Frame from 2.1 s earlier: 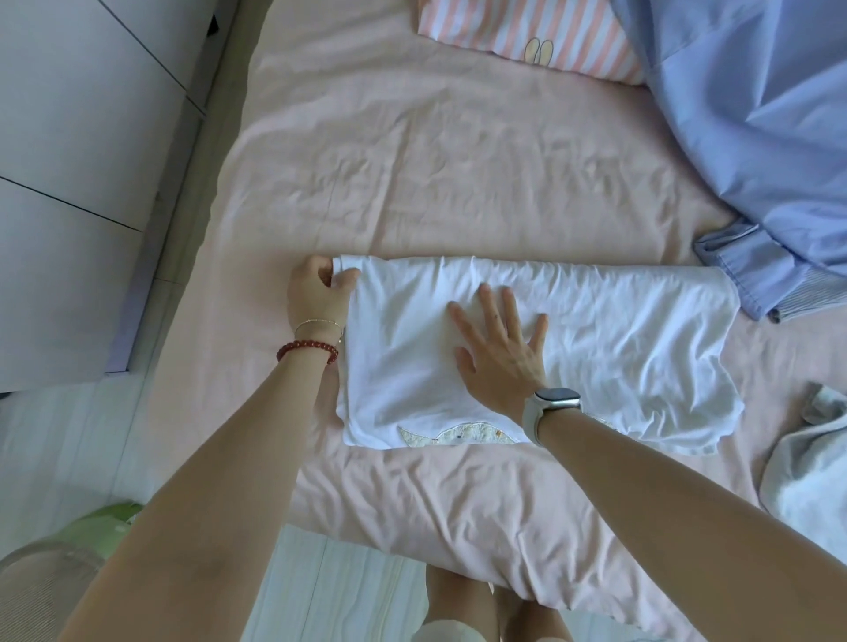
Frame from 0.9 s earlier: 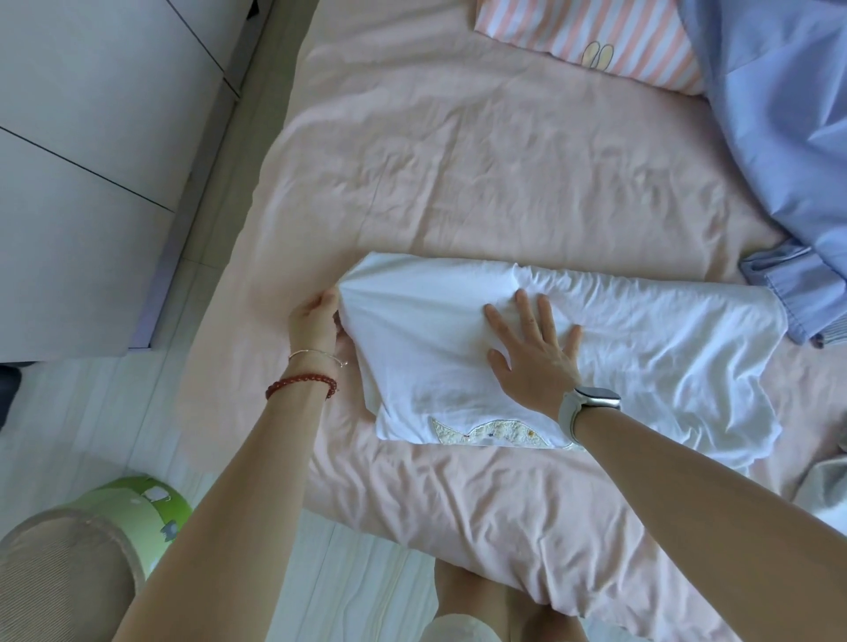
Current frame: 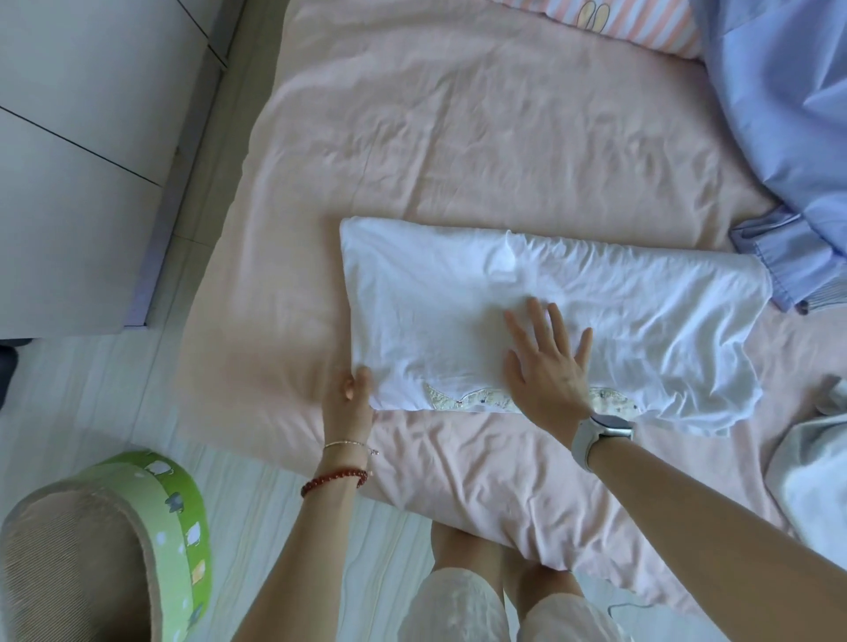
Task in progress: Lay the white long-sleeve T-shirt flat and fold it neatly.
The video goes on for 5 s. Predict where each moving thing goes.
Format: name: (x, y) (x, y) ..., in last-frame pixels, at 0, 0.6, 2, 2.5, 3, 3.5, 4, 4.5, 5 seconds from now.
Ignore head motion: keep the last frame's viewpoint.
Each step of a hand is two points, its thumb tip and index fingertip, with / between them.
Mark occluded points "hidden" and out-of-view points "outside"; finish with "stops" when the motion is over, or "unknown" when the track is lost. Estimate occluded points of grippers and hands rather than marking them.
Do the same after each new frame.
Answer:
white long-sleeve T-shirt: (553, 327) (538, 330) (538, 330) (545, 326) (566, 338) (448, 320) stops
left hand: (365, 366)/(364, 388) (566, 380)/(565, 342) (691, 385)/(683, 305) (646, 400)/(632, 335) (536, 343)/(544, 332) (391, 318)/(386, 323) (375, 317)/(375, 332) (377, 307)/(372, 329) (367, 299)/(367, 320)
right hand: (510, 351)/(505, 309) (746, 304)/(767, 278) (776, 422)/(764, 406) (717, 330)/(717, 350) (699, 334)/(714, 325) (491, 345)/(480, 318) (416, 426)/(399, 420) (536, 425)/(538, 390) (528, 413)/(538, 387)

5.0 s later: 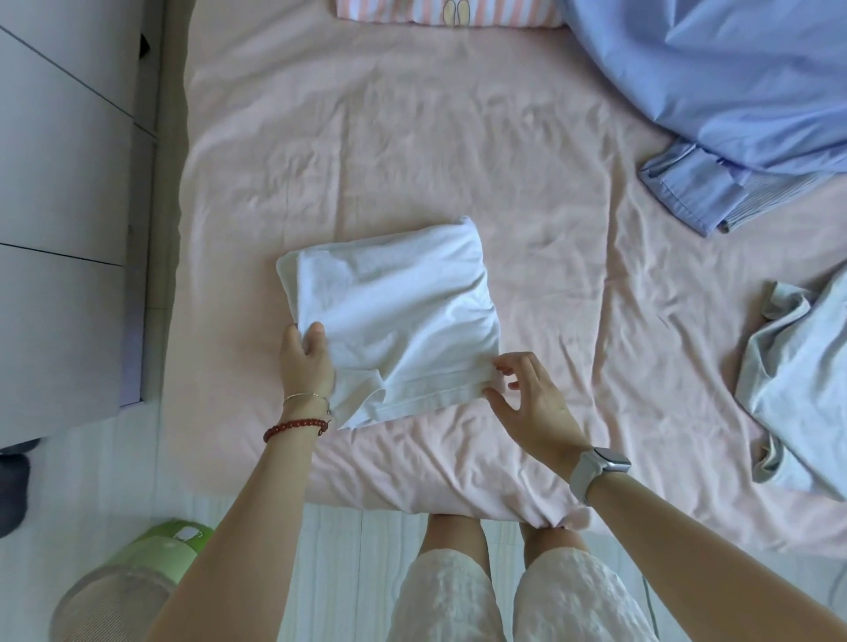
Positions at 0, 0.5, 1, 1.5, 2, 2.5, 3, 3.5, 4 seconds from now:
white long-sleeve T-shirt: (394, 322) (399, 318) (404, 326) (389, 323) (397, 319) (395, 331) (393, 328) (400, 336) (439, 290)
left hand: (314, 323)/(316, 341) (302, 321)/(305, 340) (320, 261)/(310, 275) (285, 236)/(289, 242) (338, 376)/(331, 403) (296, 395)/(303, 398) (411, 393)/(395, 354) (332, 311)/(315, 312) (365, 227)/(356, 217)
right hand: (488, 389)/(493, 363) (543, 382)/(535, 371) (513, 306)/(509, 296) (450, 342)/(463, 338) (508, 398)/(505, 374) (515, 418)/(509, 414) (432, 379)/(428, 329) (469, 302)/(501, 280) (518, 243)/(526, 240)

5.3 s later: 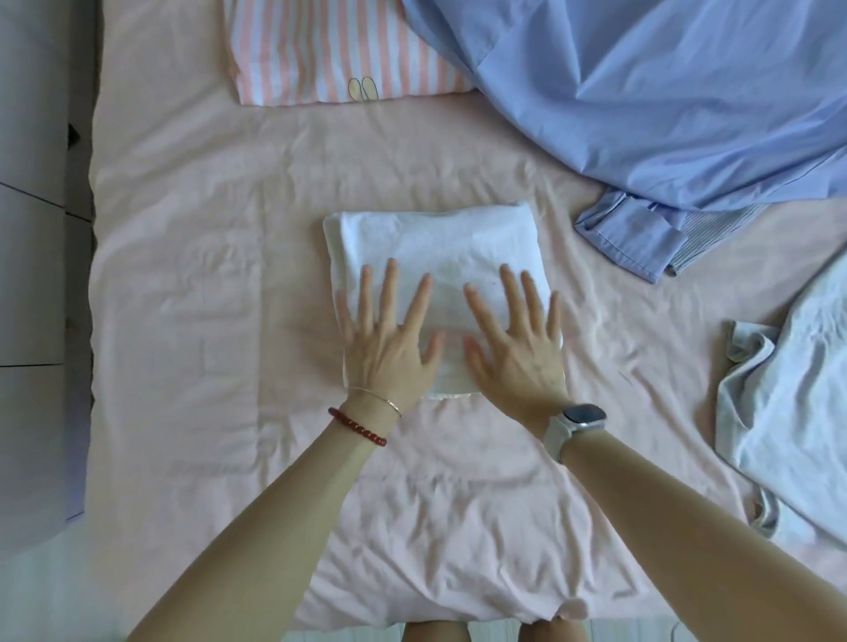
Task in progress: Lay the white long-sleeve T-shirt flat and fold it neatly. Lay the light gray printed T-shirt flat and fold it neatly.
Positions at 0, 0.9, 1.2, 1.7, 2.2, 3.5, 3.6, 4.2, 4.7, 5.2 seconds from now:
light gray paw-print T-shirt: (794, 404) (794, 404) (794, 404) (825, 384) outside hidden hidden hidden (841, 413) (727, 360)
left hand: (434, 333)/(419, 282) (715, 489)/(685, 427) outside outside outside unknown
right hand: (471, 333)/(473, 288) outside outside outside outside unknown

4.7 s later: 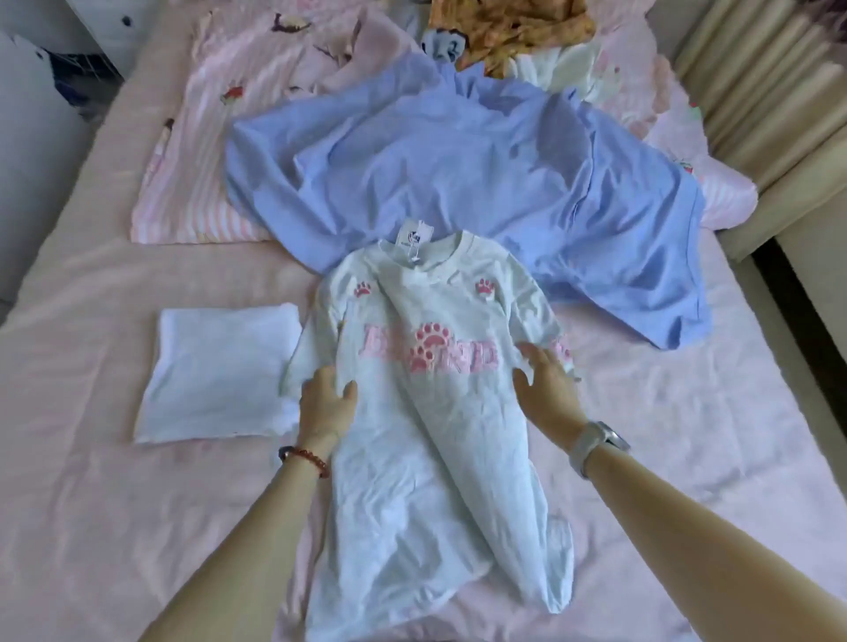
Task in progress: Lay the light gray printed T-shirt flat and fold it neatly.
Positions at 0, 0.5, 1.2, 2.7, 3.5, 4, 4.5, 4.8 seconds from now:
light gray paw-print T-shirt: (430, 430) (426, 411) (464, 483) (470, 441) (517, 402) (496, 409) (505, 410) (491, 421)
left hand: (350, 384)/(342, 386) (349, 521)/(339, 529) (324, 601)/(307, 604) (527, 389)/(519, 358) (580, 322)/(578, 287) (593, 295)/(589, 291) (604, 293)/(599, 280) (589, 362)/(583, 335)
right hand: (519, 373)/(519, 346) (529, 506)/(527, 501) (677, 548)/(677, 555) (573, 357)/(571, 364) (658, 298)/(665, 307) (620, 355)/(619, 365) (656, 356)/(660, 366) (644, 343)/(641, 346)

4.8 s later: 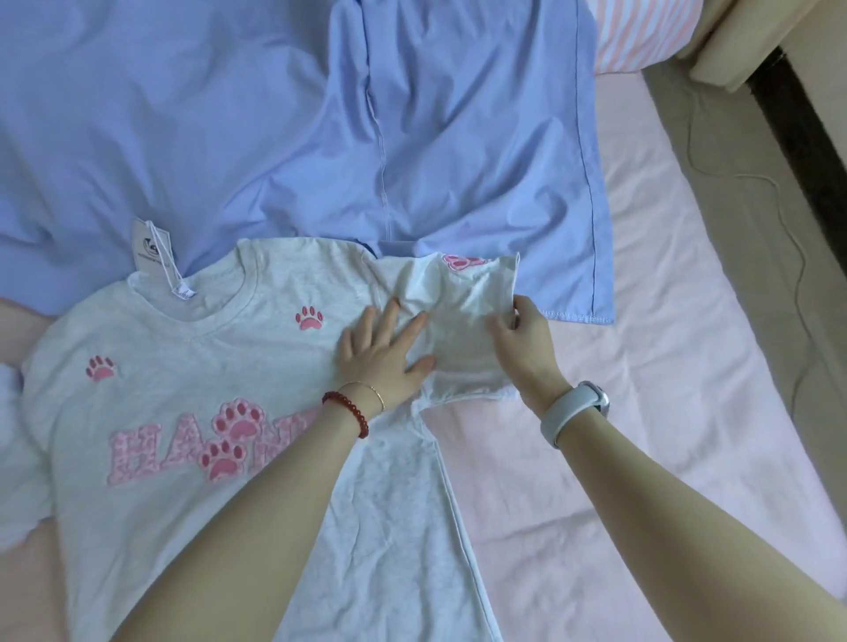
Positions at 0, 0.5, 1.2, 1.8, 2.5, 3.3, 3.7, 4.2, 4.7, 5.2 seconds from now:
light gray paw-print T-shirt: (251, 496) (243, 504) (243, 504) (243, 477) (292, 498) (220, 508) (217, 507) (131, 542) (205, 527) (232, 519)
left hand: (429, 351)/(424, 307) (193, 346)/(254, 364) (258, 380)/(236, 360) (349, 241)/(336, 237) (56, 495)/(69, 504) (3, 485)/outside outside outside (137, 487)/(119, 441) (143, 393)/(126, 348)
right hand: (494, 314)/(492, 318) (302, 423)/(287, 396) (414, 402)/(425, 393) (411, 371)/(419, 367) (187, 435)/(177, 389) (190, 446)/(176, 404) (189, 451)/(175, 406) (146, 393)/(134, 419) (154, 397)/(147, 405) (160, 456)/(159, 457)

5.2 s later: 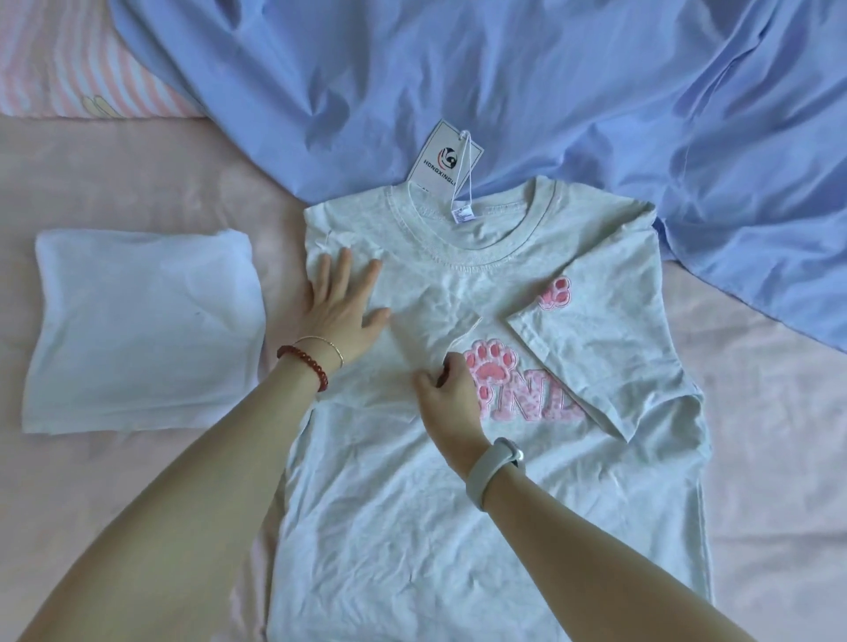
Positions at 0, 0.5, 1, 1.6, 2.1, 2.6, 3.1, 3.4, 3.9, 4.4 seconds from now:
light gray paw-print T-shirt: (483, 457) (490, 450) (490, 450) (492, 438) (496, 502) (487, 501) (487, 501) (487, 501) (493, 515) (548, 382)
left hand: (383, 307)/(373, 256) (405, 320)/(373, 259) (438, 358)/(432, 315) (383, 196)/(360, 207) (362, 435)/(373, 414) (385, 508)/(368, 523) (389, 411)/(376, 369) (366, 391)/(364, 358) (351, 363)/(340, 352) (342, 200)/(336, 188)
right hand: (419, 376)/(426, 377) (441, 397)/(441, 388) (501, 351)/(508, 310) (584, 211)/(593, 198) (659, 402)/(634, 392) (616, 513)/(619, 514) (554, 415)/(537, 380) (593, 391)/(589, 355) (645, 360)/(642, 346) (839, 222)/(829, 194)

